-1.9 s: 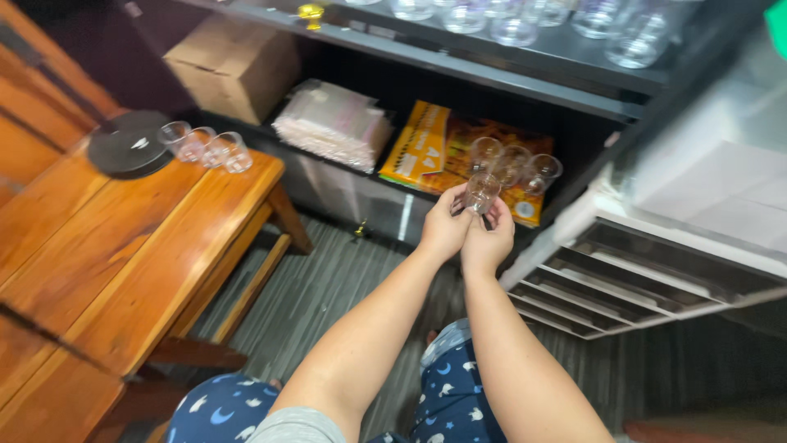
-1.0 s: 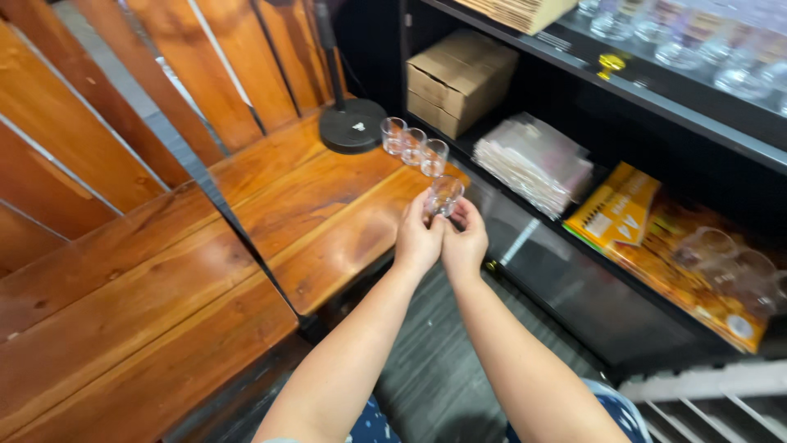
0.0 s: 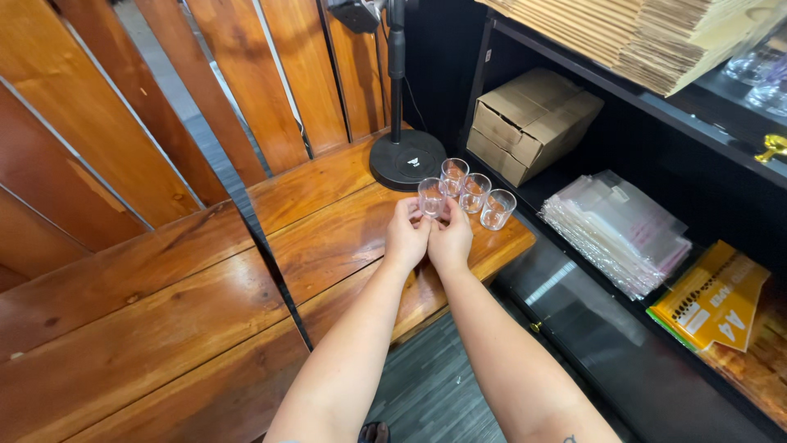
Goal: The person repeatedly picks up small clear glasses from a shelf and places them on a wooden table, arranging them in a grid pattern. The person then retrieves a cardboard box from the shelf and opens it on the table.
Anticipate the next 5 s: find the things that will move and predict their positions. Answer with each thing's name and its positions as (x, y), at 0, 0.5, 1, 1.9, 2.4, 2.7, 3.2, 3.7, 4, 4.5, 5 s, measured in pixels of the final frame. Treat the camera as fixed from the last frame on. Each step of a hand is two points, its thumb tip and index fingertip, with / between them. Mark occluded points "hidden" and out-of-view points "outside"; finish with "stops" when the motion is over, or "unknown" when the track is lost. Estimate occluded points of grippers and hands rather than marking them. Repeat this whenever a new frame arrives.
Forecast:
left hand: (430, 216)/(418, 200) (430, 216)/(420, 199) (427, 218)/(422, 201) (425, 216)/(422, 197) (427, 217)/(422, 198) (432, 218)/(422, 198) (430, 220)/(420, 200) (437, 252)/(428, 232) (469, 296)/(467, 278) (593, 423)/(592, 396) (579, 435)/(588, 422)
right hand: (429, 220)/(447, 197) (427, 219)/(449, 196) (428, 219)/(445, 199) (425, 219)/(442, 197) (426, 221)/(442, 199) (428, 219)/(448, 199) (430, 221)/(447, 200) (441, 267)/(450, 238) (471, 312)/(478, 280) (581, 403)/(581, 373) outside/(592, 428)

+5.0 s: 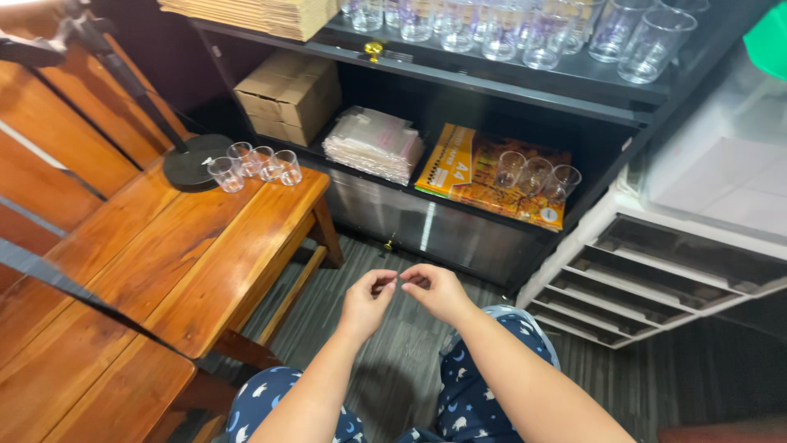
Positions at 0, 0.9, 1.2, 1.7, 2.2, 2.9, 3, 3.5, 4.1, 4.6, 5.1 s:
small clear shot glass: (508, 170) (508, 170) (508, 170) (508, 170) (508, 170) (506, 170) (505, 170) (503, 173) (495, 181) (447, 183) (345, 215)
left hand: (392, 285)/(395, 274) (397, 291)/(398, 282) (395, 289)/(397, 281) (401, 280)/(402, 276) (468, 209)/(468, 205) (504, 187)/(496, 167) (504, 189)/(497, 168) (500, 192)/(493, 173) (499, 194)/(487, 178) (456, 201)/(436, 182) (361, 235)/(336, 216)
right hand: (403, 287)/(402, 277) (396, 280)/(388, 277) (397, 280)/(389, 278) (416, 258)/(408, 259) (491, 205)/(501, 192) (497, 198)/(514, 186) (498, 196)/(516, 186) (496, 196)/(514, 186) (492, 202)/(506, 188) (444, 200)/(460, 183) (354, 228)/(366, 206)

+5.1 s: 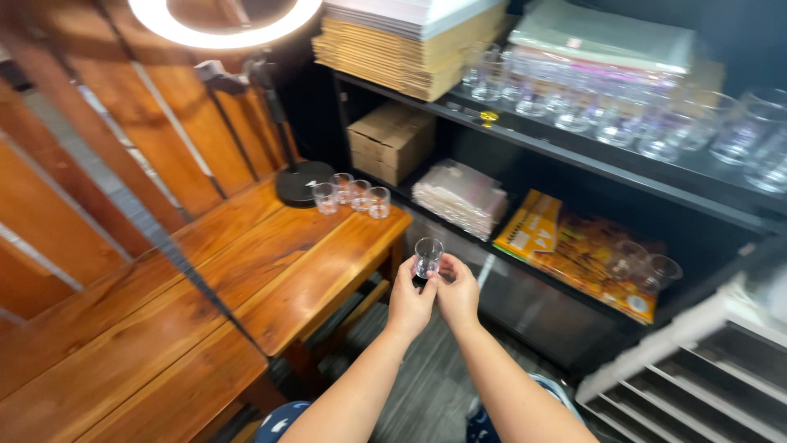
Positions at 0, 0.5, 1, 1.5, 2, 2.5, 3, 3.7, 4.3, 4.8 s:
small clear shot glass: (427, 258) (366, 252) (350, 225) (344, 214) stops
left hand: (436, 280)/(415, 257) (376, 270)/(355, 253) (360, 238)/(342, 226) (351, 227)/(337, 215) (348, 224)/(332, 211) (348, 228)/(335, 212) (349, 226)/(337, 213) (349, 227)/(337, 213) (348, 229)/(336, 217) (406, 271)/(397, 258)
right hand: (427, 271)/(443, 254) (369, 265)/(383, 246) (354, 238)/(366, 221) (349, 227)/(361, 211) (350, 223)/(359, 208) (352, 223)/(360, 206) (352, 225)/(361, 206) (354, 226)/(361, 207) (350, 232)/(360, 216) (400, 274)/(409, 252)

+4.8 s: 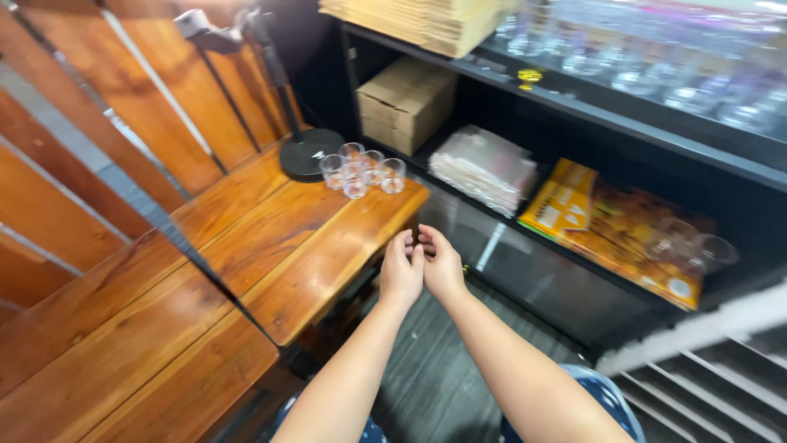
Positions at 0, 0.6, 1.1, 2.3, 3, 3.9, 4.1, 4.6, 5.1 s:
small clear shot glass: (670, 240) (670, 240) (670, 240) (670, 240) (653, 244) (646, 248) (640, 248) (626, 249) (571, 241)
left hand: (419, 247)/(410, 233) (534, 296)/(525, 282) (599, 304)/(589, 288) (642, 275)/(633, 256) (651, 260)/(635, 234) (645, 264)/(634, 239) (641, 265)/(626, 240) (632, 267)/(614, 238) (578, 261)/(555, 231)
right hand: (413, 250)/(422, 226) (523, 300)/(526, 277) (584, 303)/(586, 283) (629, 278)/(657, 266) (633, 263)/(653, 258) (629, 263)/(654, 257) (632, 263)/(652, 255) (621, 265)/(639, 253) (563, 260)/(586, 242)

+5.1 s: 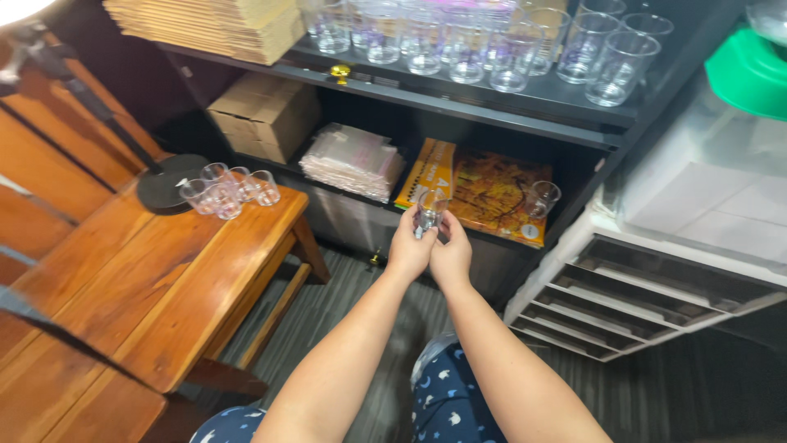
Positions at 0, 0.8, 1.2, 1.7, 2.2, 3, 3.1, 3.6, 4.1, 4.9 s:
small clear shot glass: (428, 212) (290, 229) (238, 236) (228, 238) (244, 212) (248, 209) stops
left hand: (437, 229)/(417, 205) (305, 246)/(281, 227) (255, 253)/(231, 236) (245, 252)/(224, 237) (254, 232)/(235, 216) (262, 234)/(246, 220) (262, 235)/(246, 221) (261, 236)/(247, 219) (262, 237)/(247, 221) (281, 245)/(265, 233)
right hand: (428, 230)/(445, 209) (298, 251)/(310, 220) (253, 255)/(261, 226) (239, 254)/(247, 226) (261, 232)/(269, 205) (258, 235)/(270, 217) (257, 236)/(268, 217) (260, 236)/(265, 218) (261, 238)/(264, 225) (290, 250)/(288, 235)

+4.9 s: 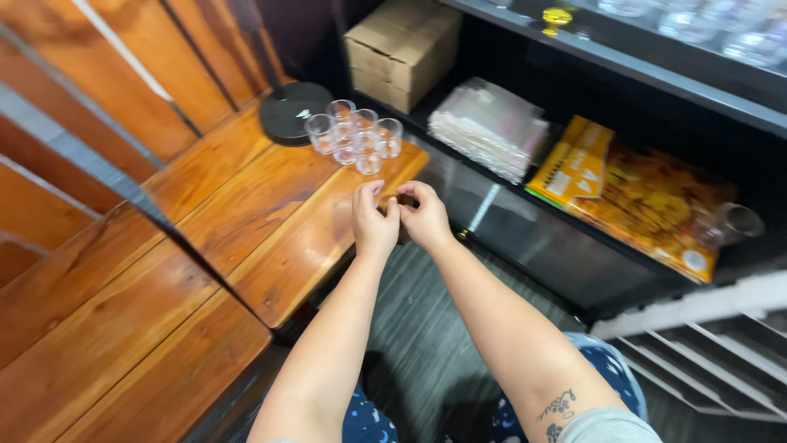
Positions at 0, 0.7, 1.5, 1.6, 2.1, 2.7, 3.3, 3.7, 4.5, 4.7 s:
small clear shot glass: (728, 226) (728, 226) (728, 226) (728, 226) (728, 226) (728, 226) (728, 226) (718, 231) (700, 230) (696, 231)
left hand: (393, 200)/(381, 184) (506, 238)/(508, 228) (627, 257)/(627, 221) (635, 258)/(641, 217) (675, 150)/(716, 88) (635, 189)/(645, 162) (655, 236)/(652, 225) (683, 233)/(674, 211) (686, 245)/(683, 222) (683, 251)/(677, 228)
right hand: (399, 206)/(400, 191) (503, 245)/(506, 227) (626, 257)/(647, 242) (641, 259)/(661, 245) (638, 232)/(653, 214) (645, 227)/(660, 212) (662, 245)/(707, 239) (671, 236)/(726, 233) (669, 248)/(704, 237) (659, 252)/(697, 240)

